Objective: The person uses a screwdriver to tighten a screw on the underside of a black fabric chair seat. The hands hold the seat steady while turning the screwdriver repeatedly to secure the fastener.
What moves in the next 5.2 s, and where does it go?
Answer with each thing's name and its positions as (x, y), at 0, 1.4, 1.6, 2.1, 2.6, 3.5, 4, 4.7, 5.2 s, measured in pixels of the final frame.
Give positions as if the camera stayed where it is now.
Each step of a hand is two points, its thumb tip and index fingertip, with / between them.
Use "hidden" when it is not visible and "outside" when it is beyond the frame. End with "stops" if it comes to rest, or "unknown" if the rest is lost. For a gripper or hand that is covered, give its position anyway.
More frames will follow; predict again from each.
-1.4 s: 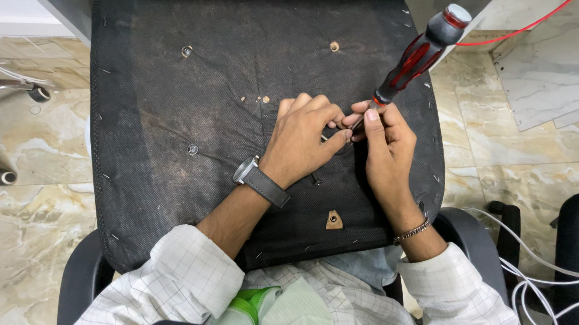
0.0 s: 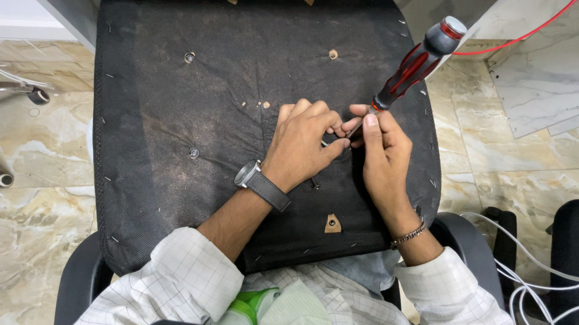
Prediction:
red and black screwdriver: (405, 76) (407, 87) (410, 84) (410, 95) (398, 74) (405, 83) (410, 80) (403, 91) (414, 73)
right hand: (371, 117)/(353, 111) (353, 122)/(361, 125) (361, 118)/(355, 112) (354, 123)/(361, 124) (360, 119)/(354, 119) (354, 121)/(358, 124) (359, 121)/(356, 127) (351, 125)/(360, 131) (368, 118)/(359, 116)

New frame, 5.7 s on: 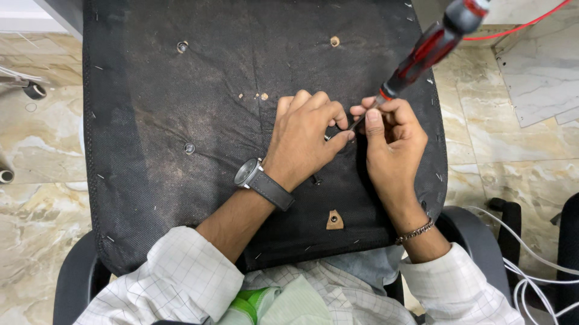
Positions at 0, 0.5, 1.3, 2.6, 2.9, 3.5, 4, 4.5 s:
red and black screwdriver: (416, 61) (402, 72) (409, 73) (388, 64) (392, 80) (415, 84) (394, 76) (403, 76)
right hand: (371, 110)/(370, 109) (364, 115)/(355, 107) (370, 114)/(355, 105) (356, 116)/(355, 112) (347, 120)/(356, 117) (355, 117)/(363, 114) (356, 117)/(353, 116) (367, 116)/(349, 101)

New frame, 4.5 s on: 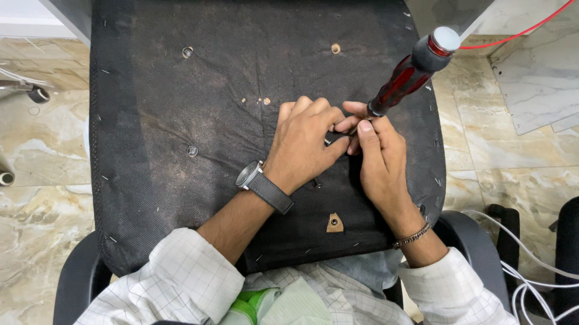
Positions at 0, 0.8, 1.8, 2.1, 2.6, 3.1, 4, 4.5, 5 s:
red and black screwdriver: (402, 81) (353, 84) (406, 72) (383, 80) (378, 78) (414, 82) (414, 82) (374, 83) (409, 75)
right hand: (367, 120)/(349, 105) (347, 126)/(344, 122) (364, 119)/(351, 110) (355, 124)/(350, 124) (354, 123)/(343, 119) (356, 120)/(351, 115) (357, 119)/(359, 121) (351, 125)/(345, 122) (365, 118)/(354, 114)

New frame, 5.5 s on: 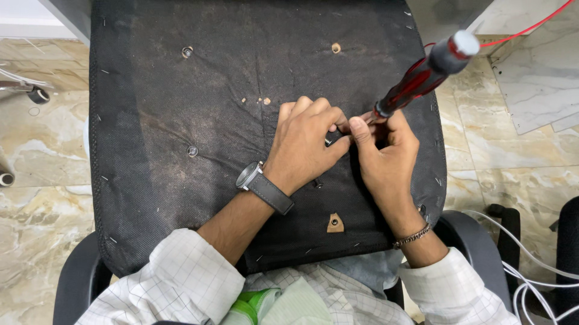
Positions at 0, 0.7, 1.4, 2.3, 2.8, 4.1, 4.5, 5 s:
red and black screwdriver: (413, 84) (399, 82) (410, 86) (383, 73) (400, 78) (405, 68) (379, 86) (392, 93)
right hand: (357, 121)/(364, 119) (352, 120)/(361, 123) (358, 120)/(352, 113) (353, 123)/(347, 114) (358, 120)/(352, 115) (363, 118)/(352, 119) (348, 123)/(347, 119) (346, 125)/(359, 123)

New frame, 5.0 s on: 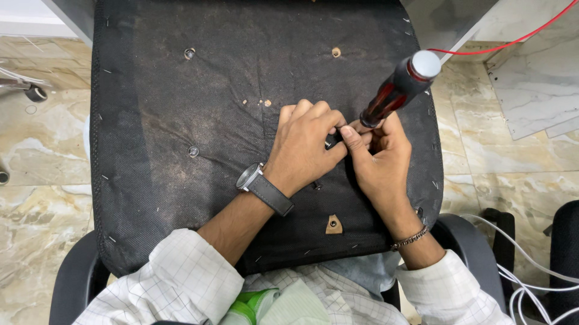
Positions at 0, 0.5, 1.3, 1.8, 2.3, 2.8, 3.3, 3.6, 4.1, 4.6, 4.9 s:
red and black screwdriver: (390, 98) (401, 81) (412, 74) (415, 81) (396, 78) (393, 83) (401, 75) (397, 75) (410, 75) (412, 84) (399, 76)
right hand: (345, 129)/(358, 127) (357, 122)/(361, 122) (366, 120)/(355, 113) (370, 118)/(357, 109) (359, 120)/(358, 123) (354, 122)/(360, 124) (362, 121)/(353, 113) (360, 123)/(352, 119) (365, 121)/(356, 110) (357, 121)/(355, 117) (364, 119)/(351, 116)

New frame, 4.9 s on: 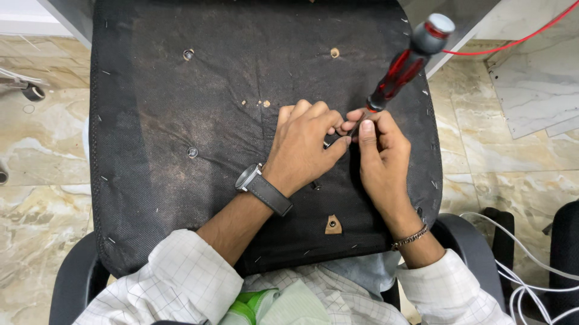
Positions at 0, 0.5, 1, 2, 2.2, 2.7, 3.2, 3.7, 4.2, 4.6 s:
red and black screwdriver: (398, 76) (407, 74) (400, 78) (407, 79) (409, 90) (400, 101) (391, 83) (388, 73) (415, 96) (416, 82)
right hand: (364, 119)/(350, 116) (365, 122)/(357, 118) (360, 124)/(351, 115) (360, 120)/(354, 117) (355, 123)/(361, 121) (348, 126)/(358, 123) (355, 124)/(354, 123) (354, 122)/(350, 122) (354, 123)/(364, 120) (367, 119)/(354, 114)

